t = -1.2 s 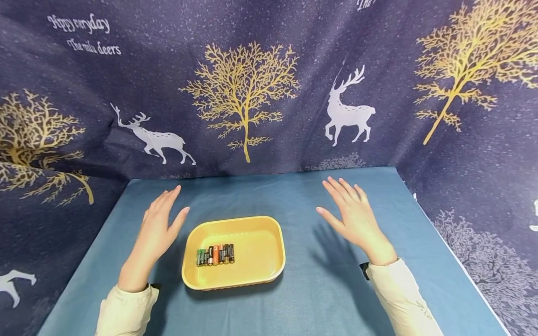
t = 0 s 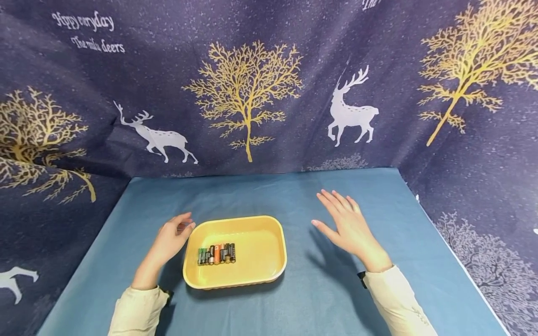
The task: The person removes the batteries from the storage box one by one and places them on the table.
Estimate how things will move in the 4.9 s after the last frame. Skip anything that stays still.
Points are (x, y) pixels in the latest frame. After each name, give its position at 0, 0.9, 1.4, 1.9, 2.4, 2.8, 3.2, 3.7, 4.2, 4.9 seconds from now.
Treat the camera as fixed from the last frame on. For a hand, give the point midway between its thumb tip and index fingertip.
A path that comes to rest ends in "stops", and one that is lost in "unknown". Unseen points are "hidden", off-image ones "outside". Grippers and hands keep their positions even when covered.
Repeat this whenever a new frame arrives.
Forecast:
left hand: (190, 219) (192, 231) stops
right hand: (315, 209) (311, 213) (303, 212) (287, 211) (261, 205) (235, 209) (220, 224) (220, 241) (229, 250) (232, 258)

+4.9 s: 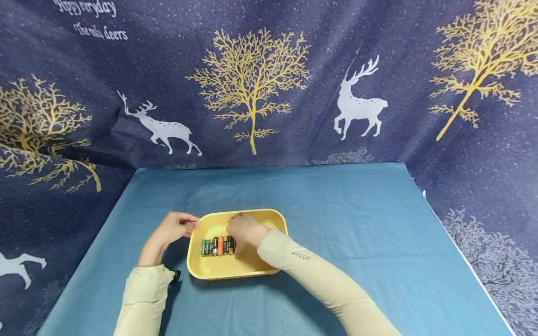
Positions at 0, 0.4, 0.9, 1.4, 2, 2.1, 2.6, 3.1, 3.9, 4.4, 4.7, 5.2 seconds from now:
black battery: (235, 244) (235, 243) (234, 239) (241, 222) (258, 219) (261, 218) (278, 217) (291, 218) (302, 230) (302, 234) stops
right hand: (235, 251) (234, 251) (229, 242) (234, 225) (254, 222) (258, 222) (275, 222) (289, 222) (299, 235) (300, 239) stops

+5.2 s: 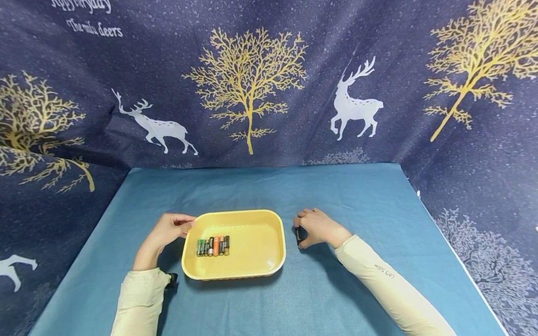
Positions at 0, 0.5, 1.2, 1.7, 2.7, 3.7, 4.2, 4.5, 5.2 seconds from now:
right hand: (296, 240) (296, 239) (278, 218) (251, 215) (217, 237) (227, 251) (227, 252) (230, 254) (231, 248)

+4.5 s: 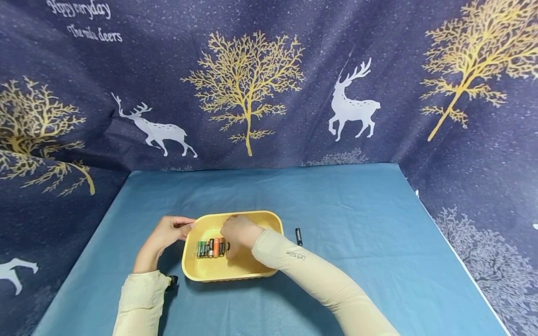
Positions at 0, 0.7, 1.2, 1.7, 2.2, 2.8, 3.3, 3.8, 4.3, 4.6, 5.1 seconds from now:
black and gold battery: (228, 246) (232, 242) (241, 234) (254, 229) (272, 221) (296, 222) (303, 233) stops
right hand: (230, 255) (231, 249) (237, 238) (252, 231) (268, 225) (295, 224) (304, 235) (303, 238) (303, 238) (300, 234) (280, 219)

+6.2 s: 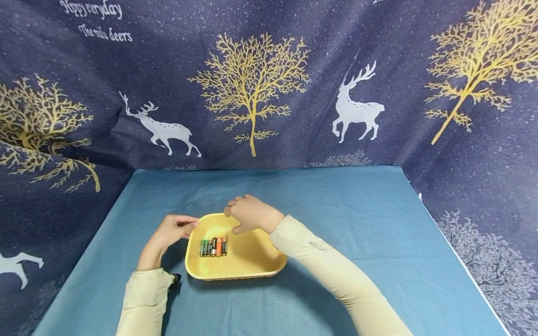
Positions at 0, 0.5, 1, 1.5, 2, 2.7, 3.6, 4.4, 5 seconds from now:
black battery with copper end: (224, 246) (224, 246) (224, 246) (224, 245) (225, 246) (231, 240) (245, 234) (266, 223) (284, 222)
right hand: (228, 225) (226, 243) (224, 251) (221, 250) (225, 252) (230, 243) (240, 235) (265, 228) (283, 228)

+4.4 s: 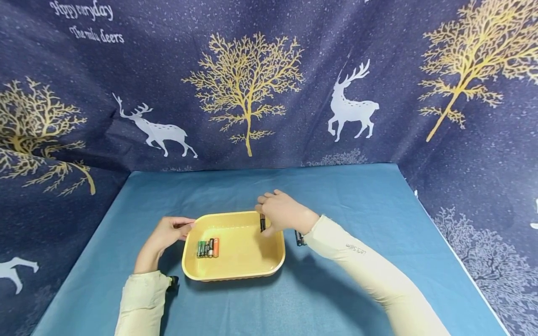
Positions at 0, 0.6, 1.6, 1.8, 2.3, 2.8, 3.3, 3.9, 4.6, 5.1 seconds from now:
black battery with copper end: (262, 223) (280, 222) (308, 233) (308, 234) (308, 235) (307, 235) (307, 234) (308, 235) hidden hidden
right hand: (261, 228) (280, 228) (309, 237) (309, 239) (308, 241) (309, 241) (306, 237) (283, 217) (243, 210) (220, 224)

